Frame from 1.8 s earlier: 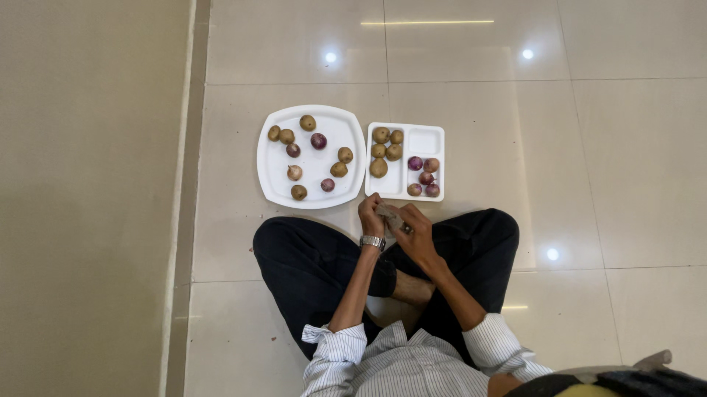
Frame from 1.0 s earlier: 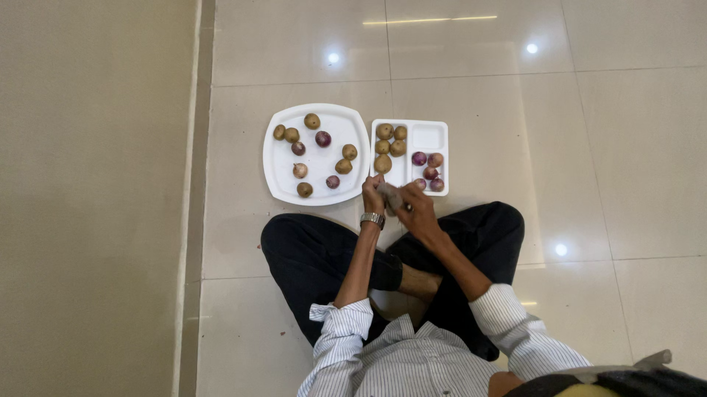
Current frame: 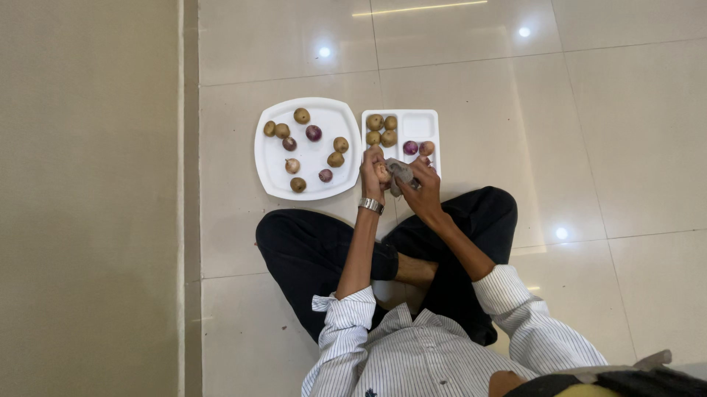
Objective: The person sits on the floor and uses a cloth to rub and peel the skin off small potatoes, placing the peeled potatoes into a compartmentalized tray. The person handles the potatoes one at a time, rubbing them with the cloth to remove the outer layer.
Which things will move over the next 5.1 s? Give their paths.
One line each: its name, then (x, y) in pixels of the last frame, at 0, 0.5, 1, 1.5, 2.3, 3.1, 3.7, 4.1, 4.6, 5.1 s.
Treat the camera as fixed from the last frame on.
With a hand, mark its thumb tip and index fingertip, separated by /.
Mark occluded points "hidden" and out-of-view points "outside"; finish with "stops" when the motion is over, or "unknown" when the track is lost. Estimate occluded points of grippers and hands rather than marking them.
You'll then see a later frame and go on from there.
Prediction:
grey-brown cloth: (400, 173) (426, 169) (377, 192) (379, 190) (389, 201) (376, 188) (376, 188) (384, 189) (401, 180) (386, 190)
small pale tan onion: (382, 173) (382, 175) hidden hidden (372, 204) hidden hidden hidden (380, 188) (376, 195)
left hand: (370, 147)/(379, 161) (391, 182)/(382, 159) (379, 202)/(374, 190) (374, 192)/(379, 196) (384, 209)/(382, 190) (368, 187)/(370, 187) (369, 188)/(370, 189) (373, 186)/(372, 188) (380, 188)/(374, 183) (387, 201)/(381, 193)
right hand: (397, 176)/(397, 163) (429, 168)/(436, 163) (384, 201)/(383, 179) (387, 204)/(381, 173) (390, 200)/(387, 191) (375, 196)/(379, 180) (377, 196)/(381, 180) (381, 195)/(381, 184) (412, 175)/(400, 172) (391, 197)/(391, 185)

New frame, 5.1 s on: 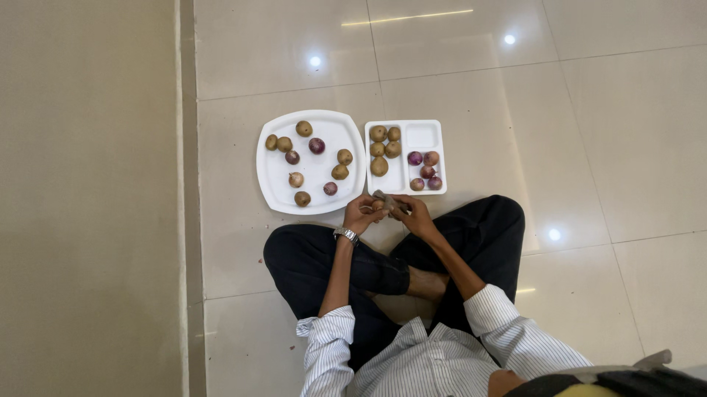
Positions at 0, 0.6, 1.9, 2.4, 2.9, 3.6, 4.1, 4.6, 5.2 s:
grey-brown cloth: (386, 201) (394, 219) (387, 157) (394, 155) (387, 153) (400, 159) (401, 161) (394, 160) (394, 157)
small pale tan onion: (376, 206) (384, 220) (378, 160) (382, 154) (379, 157) (387, 156) (390, 156) (385, 159) (383, 151)
left hand: (387, 212)/(380, 204) (392, 230)/(383, 217) (377, 150)/(377, 158) (385, 163)/(377, 147) (372, 144)/(378, 160) (395, 166)/(388, 151) (394, 166)/(394, 151) (387, 159)/(385, 155) (388, 159)/(384, 143)
right hand: (391, 208)/(390, 196) (398, 232)/(394, 212) (387, 168)/(384, 146) (399, 152)/(390, 152) (388, 166)/(387, 139) (400, 156)/(395, 157) (403, 147)/(391, 159) (394, 162)/(391, 151) (396, 157)/(390, 152)

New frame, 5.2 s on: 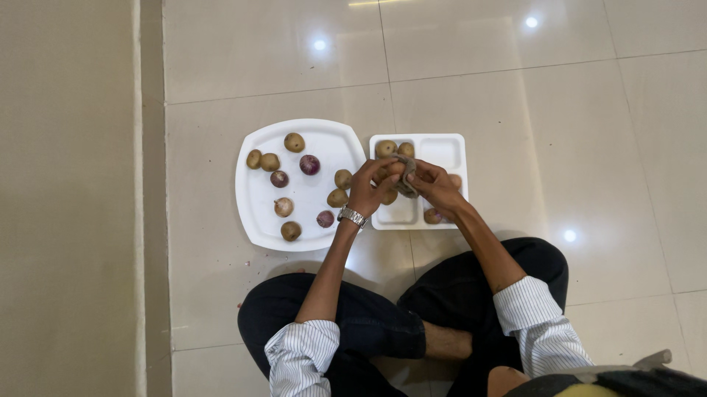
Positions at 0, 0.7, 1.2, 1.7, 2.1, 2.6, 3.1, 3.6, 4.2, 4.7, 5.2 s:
grey-brown cloth: (407, 176) (407, 181) (418, 182) (424, 176) (412, 169) (406, 163) (406, 164) (411, 176) (415, 177) (402, 178) (399, 180)
small pale tan onion: (394, 170) (394, 177) (394, 174) (386, 168) (392, 188) (388, 193) (378, 179) (380, 183) (389, 191) (373, 189) (373, 185)
left hand: (399, 179)/(395, 161) (401, 191)/(393, 169) (405, 186)/(385, 179) (388, 170)/(377, 170) (385, 174)/(394, 178) (402, 176)/(390, 188) (400, 176)/(389, 165) (391, 186)/(397, 165) (408, 202)/(399, 184) (372, 160)/(377, 185) (387, 168)/(380, 188)
right hand: (408, 175)/(401, 169) (406, 177)/(400, 170) (405, 179)/(408, 175) (413, 168)/(425, 167) (419, 162)/(419, 165) (417, 160)/(426, 162) (412, 166)/(409, 160) (414, 164)/(405, 162) (417, 164)/(406, 162) (409, 165)/(403, 163) (407, 171)/(401, 165)

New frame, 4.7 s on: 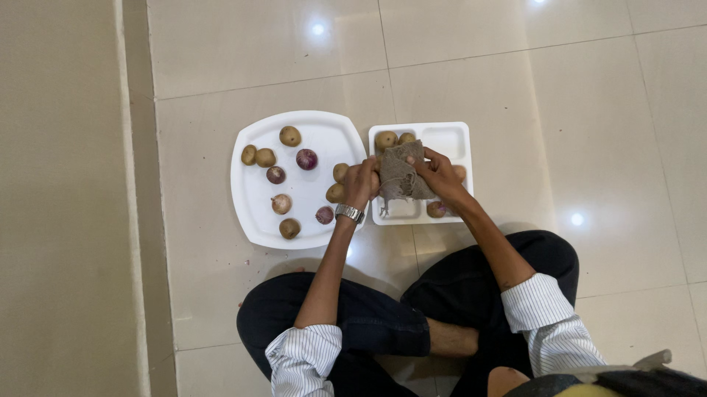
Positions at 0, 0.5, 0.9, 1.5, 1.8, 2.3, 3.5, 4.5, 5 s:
grey-brown cloth: (402, 172) (399, 174) (399, 178) (391, 173) (391, 165) (392, 163) (417, 159) (367, 191) (383, 190)
left hand: (372, 154)/(377, 179) (387, 162)/(380, 182) (386, 162)/(378, 179) (391, 166)/(379, 160) (394, 175)/(380, 155) (390, 174)/(377, 160) (376, 163)/(381, 172) (352, 165)/(353, 177) (368, 177)/(363, 181)
right hand: (409, 158)/(404, 156) (407, 165)/(401, 159) (405, 176)/(407, 167) (396, 183)/(394, 162) (397, 176)/(397, 156) (399, 181)/(399, 166) (428, 153)/(424, 149) (379, 220)/(367, 195) (384, 204)/(381, 169)

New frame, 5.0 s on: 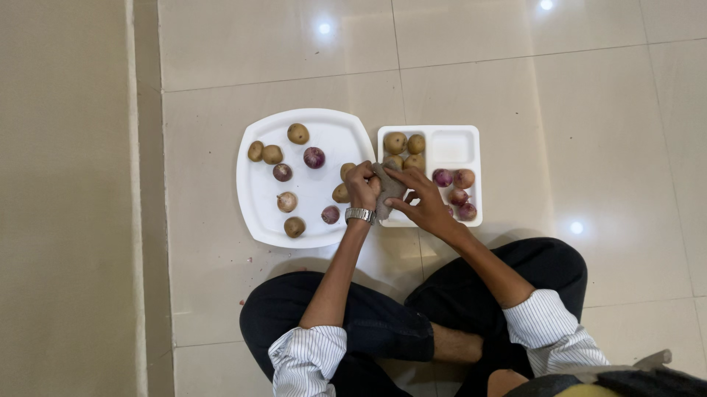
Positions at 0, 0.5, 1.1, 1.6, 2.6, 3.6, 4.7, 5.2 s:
grey-brown cloth: (388, 190) (393, 193) (406, 177) (393, 177) (389, 185) (382, 189) (379, 206) (401, 179)
small pale tan onion: (373, 185) (377, 182) (390, 186) (381, 187) (375, 185) (369, 182) (372, 184) (387, 177)
left hand: (372, 177)/(368, 180) (367, 163)/(373, 177) (381, 162)/(381, 176) (370, 166)/(372, 180) (368, 169)/(367, 179) (363, 170)/(362, 181) (367, 167)/(376, 175) (383, 157)/(389, 174)
right hand: (389, 203)/(387, 169) (384, 203)/(388, 181) (403, 174)/(411, 164) (393, 182)/(387, 167) (390, 197)/(390, 178) (385, 206)/(384, 186) (384, 209)/(384, 191) (402, 186)/(405, 165)

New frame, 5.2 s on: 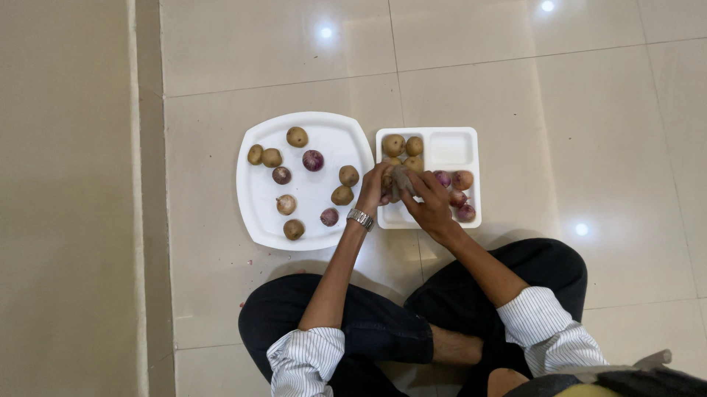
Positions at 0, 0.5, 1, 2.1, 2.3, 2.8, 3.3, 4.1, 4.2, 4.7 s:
grey-brown cloth: (401, 182) (405, 176) (416, 173) (424, 171) (412, 189) (415, 175) (406, 185) (388, 212) (388, 211) (396, 195)
small pale tan onion: (388, 180) (389, 177) (396, 178) (400, 169) (398, 170) (393, 171) (390, 185) (376, 187) stops
left hand: (383, 160)/(389, 176) (388, 159)/(391, 172) (397, 180)/(390, 173) (395, 165)/(404, 160) (394, 162)/(403, 165) (389, 159)/(391, 169) (386, 163)/(388, 174) (372, 168)/(376, 181) (369, 168)/(373, 180) (370, 171)/(368, 181)
right hand: (403, 189)/(405, 168) (404, 187)/(406, 164) (408, 179)/(407, 162) (416, 179)/(417, 154) (409, 194)/(407, 170) (409, 183)/(411, 159) (402, 194)/(399, 168) (390, 222)/(378, 201) (392, 219)/(378, 200) (400, 202)/(388, 180)

